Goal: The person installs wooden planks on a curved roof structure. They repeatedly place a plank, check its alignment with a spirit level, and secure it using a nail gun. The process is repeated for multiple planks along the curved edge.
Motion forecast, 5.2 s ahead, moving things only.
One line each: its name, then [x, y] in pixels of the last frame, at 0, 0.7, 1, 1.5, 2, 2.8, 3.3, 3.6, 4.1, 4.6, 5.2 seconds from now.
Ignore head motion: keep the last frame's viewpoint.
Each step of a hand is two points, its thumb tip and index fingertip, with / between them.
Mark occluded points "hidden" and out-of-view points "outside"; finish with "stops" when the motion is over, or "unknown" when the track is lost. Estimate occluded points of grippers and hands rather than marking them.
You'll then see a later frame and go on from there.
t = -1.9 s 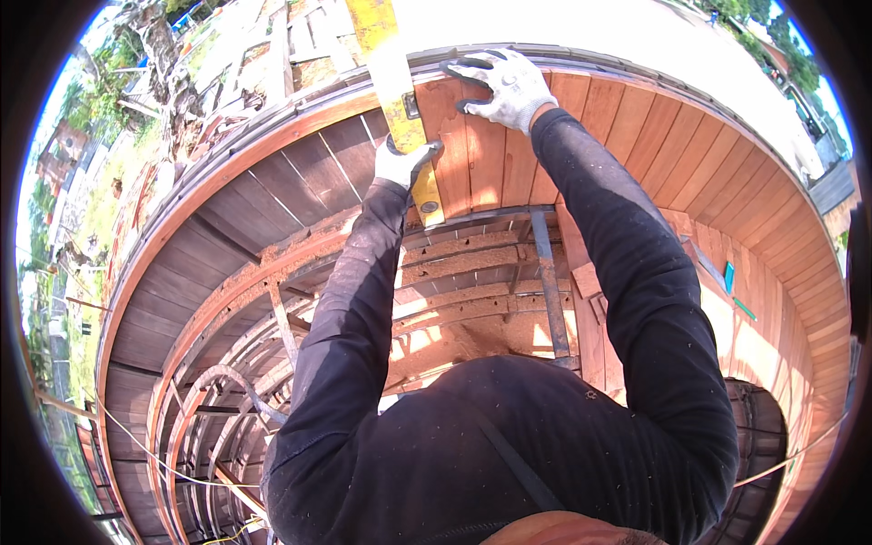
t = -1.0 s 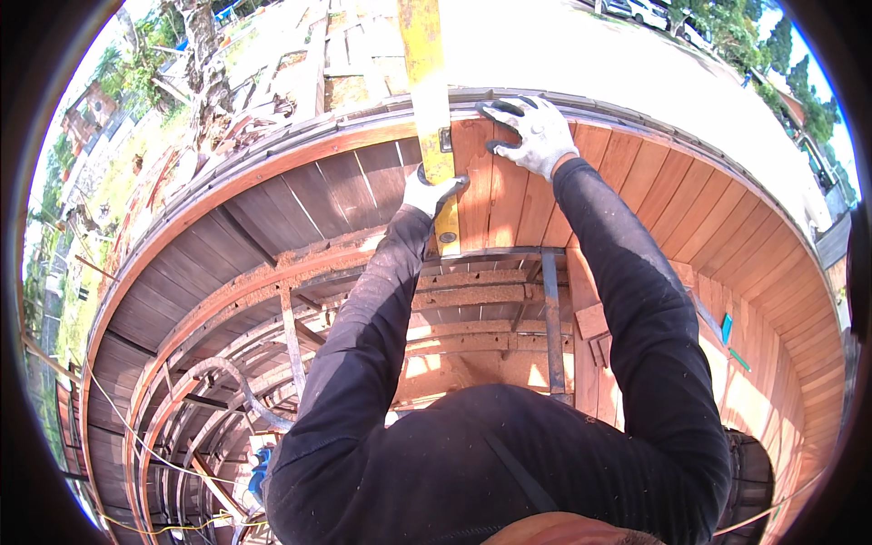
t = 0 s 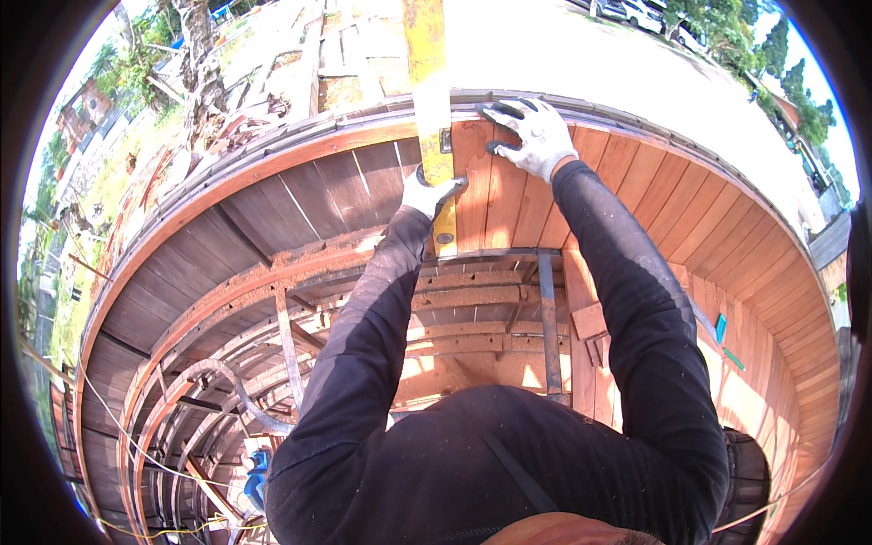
yellow spirit level: [433, 128] [434, 129] [435, 129] [433, 130] [434, 131] [433, 129] [434, 126] [433, 128] [433, 129] [433, 127] [404, 103]
left hand: [463, 180]/[450, 166] [463, 180]/[452, 168] [463, 179]/[453, 167] [464, 180]/[452, 167] [462, 180]/[452, 166] [461, 180]/[450, 167] [462, 179]/[452, 165] [462, 179]/[451, 164] [463, 178]/[452, 165] [463, 178]/[452, 165] [446, 167]/[428, 150]

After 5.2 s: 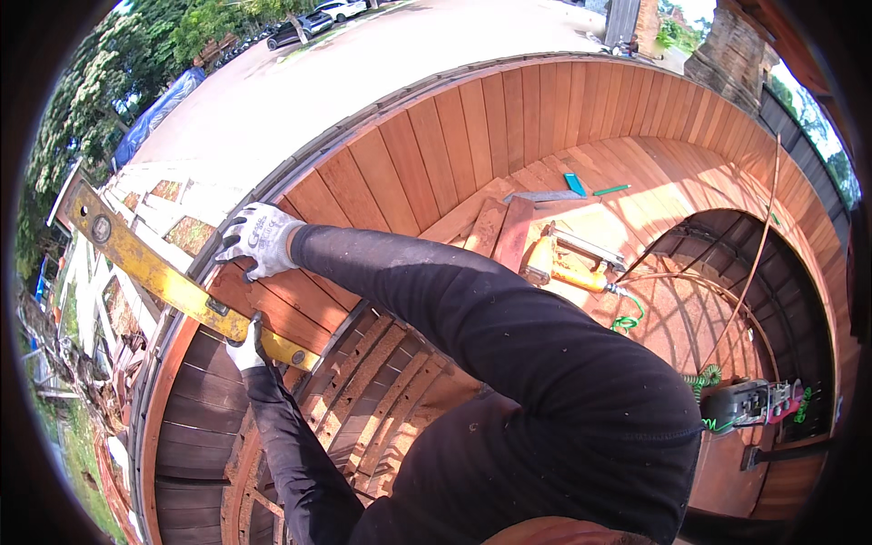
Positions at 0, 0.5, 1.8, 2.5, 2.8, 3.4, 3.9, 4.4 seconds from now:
yellow spirit level: [191, 297] [198, 305] [198, 302] [213, 299] stops
left hand: [257, 315]/[237, 312] [262, 323]/[247, 320] [266, 323]/[252, 320] [270, 319]/[258, 317] [268, 321]/[258, 318] [271, 319]/[259, 314] [260, 317]/[250, 310] [249, 305]/[239, 305]
right hand: [249, 279]/[221, 260] [254, 288]/[228, 265] [258, 288]/[228, 257] [265, 273]/[232, 252] stops

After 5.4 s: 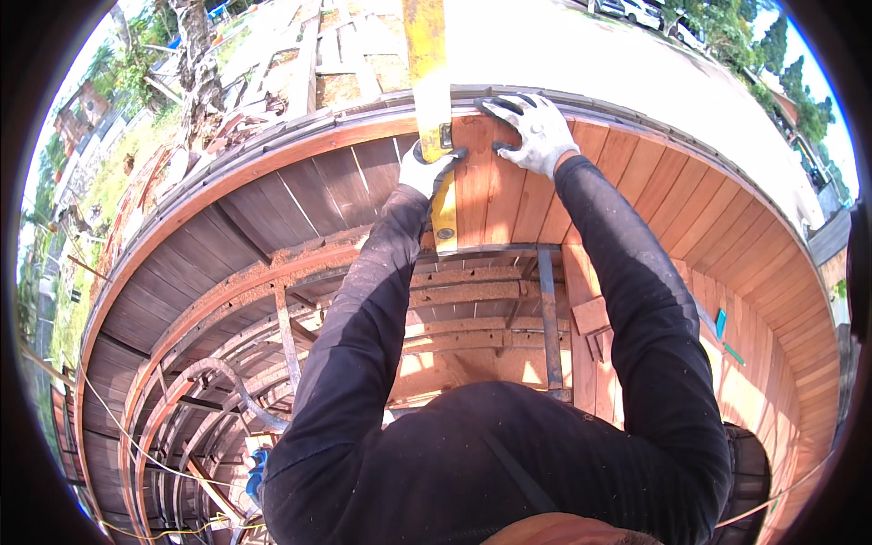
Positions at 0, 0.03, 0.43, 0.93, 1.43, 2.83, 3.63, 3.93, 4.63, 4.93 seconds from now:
yellow spirit level: [433, 120] [433, 120] [434, 116] [435, 120] [434, 117] [327, 164] [682, 333] [674, 319] [655, 283] [667, 290]
orange pneumatic nail gun: [679, 382] [679, 382] [679, 382] [679, 382] [679, 382] [679, 382] [679, 382] [679, 382] [669, 367] [665, 360]
left hand: [461, 154]/[449, 143] [460, 154]/[448, 144] [463, 151]/[450, 139] [463, 151]/[450, 139] [461, 150]/[449, 138] [389, 203]/[376, 183] [526, 392]/[535, 367] [529, 406]/[527, 380] [474, 434]/[471, 418] [473, 405]/[477, 389]

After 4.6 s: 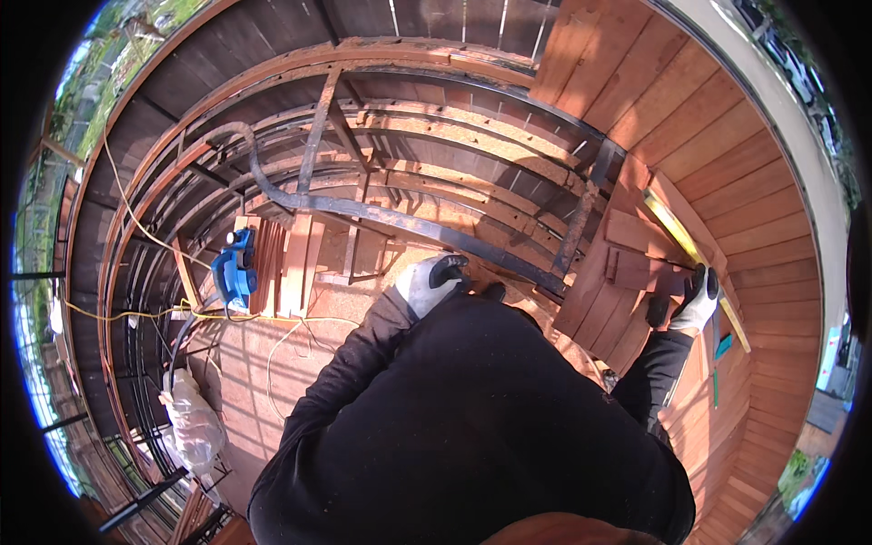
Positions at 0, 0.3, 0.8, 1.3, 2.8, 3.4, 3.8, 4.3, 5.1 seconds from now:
orange pneumatic nail gun: [665, 342] [665, 331] [668, 332] [753, 383] [536, 134] [537, 135] [545, 134] [531, 129] [623, 72]
left hand: [455, 277]/[461, 260] [469, 244]/[482, 233] [523, 160]/[531, 133] outside [588, 3]/outside [587, 2]/outside outside outside outside
right hand: [704, 272]/[707, 266] [668, 337]/[693, 333] [651, 351]/[675, 344] [726, 382]/[725, 370] [519, 153]/[537, 143] [520, 152]/[539, 144] [523, 149]/[538, 143] [516, 146]/[536, 136] [569, 96]/[581, 99]

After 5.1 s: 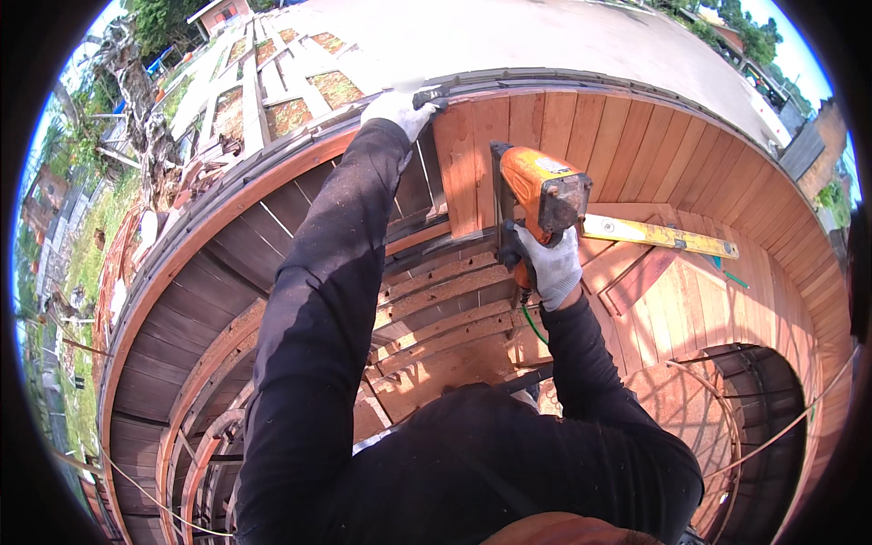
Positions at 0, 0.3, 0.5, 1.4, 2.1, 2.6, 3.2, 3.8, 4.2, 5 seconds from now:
orange pneumatic nail gun: [538, 198] [527, 164] [510, 158] [502, 153] [481, 165] [661, 274] [703, 317] [689, 303] [674, 317] [674, 317]
short reddish-brown wooden plank: [613, 266] [613, 266] [613, 266] [613, 266] [613, 266] [613, 266] [613, 266] [613, 266] [621, 259] [502, 283]
left hand: [437, 104]/[427, 106] [435, 107]/[429, 104] [437, 108]/[436, 102] [437, 107]/[438, 105] [392, 72]/[406, 74] [441, 118]/[428, 97] [400, 99]/[399, 88] [584, 276]/[570, 249] [593, 277]/[576, 258] [465, 364]/[461, 361]
right hand: [505, 240]/[512, 232] [500, 200]/[502, 195] [485, 195]/[492, 194] [489, 196]/[489, 184] [470, 209]/[472, 195] [630, 290]/[633, 278] [680, 333]/[692, 313] [661, 332]/[677, 306] [662, 273]/[671, 245] [630, 244]/[633, 222]

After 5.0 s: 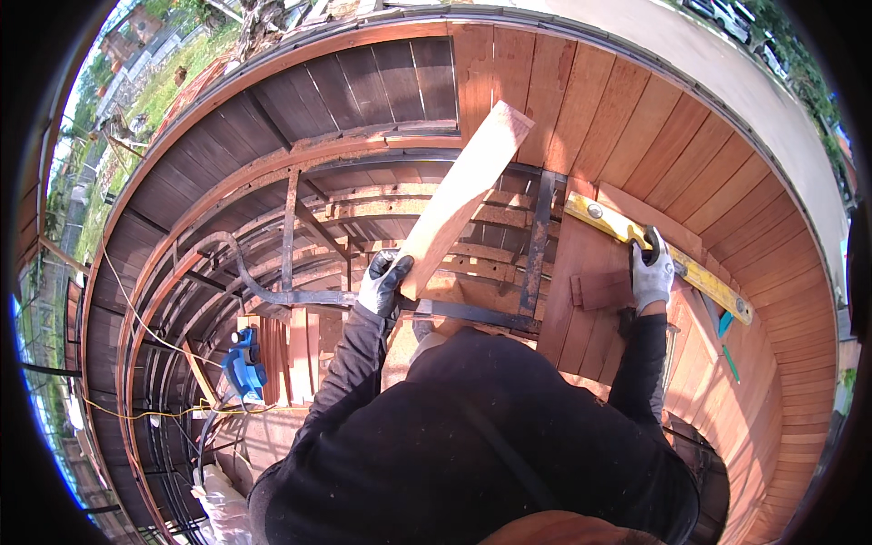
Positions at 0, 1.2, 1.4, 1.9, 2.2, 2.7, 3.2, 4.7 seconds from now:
short reddish-brown wooden plank: [463, 198] [372, 141] [393, 75] [434, 72] [441, 89] [437, 86] stops
left hand: [406, 261]/[403, 257] [379, 139]/[378, 130] [409, 77]/[408, 67] [449, 67]/[449, 56] [456, 85]/[455, 73] [451, 89]/[445, 76] [454, 90]/[456, 80] [438, 51]/[432, 17]
right hand: [632, 245]/[647, 226] [490, 225]/[494, 210] [528, 243]/[554, 220] [536, 245]/[560, 223] [536, 244]/[558, 225] stops

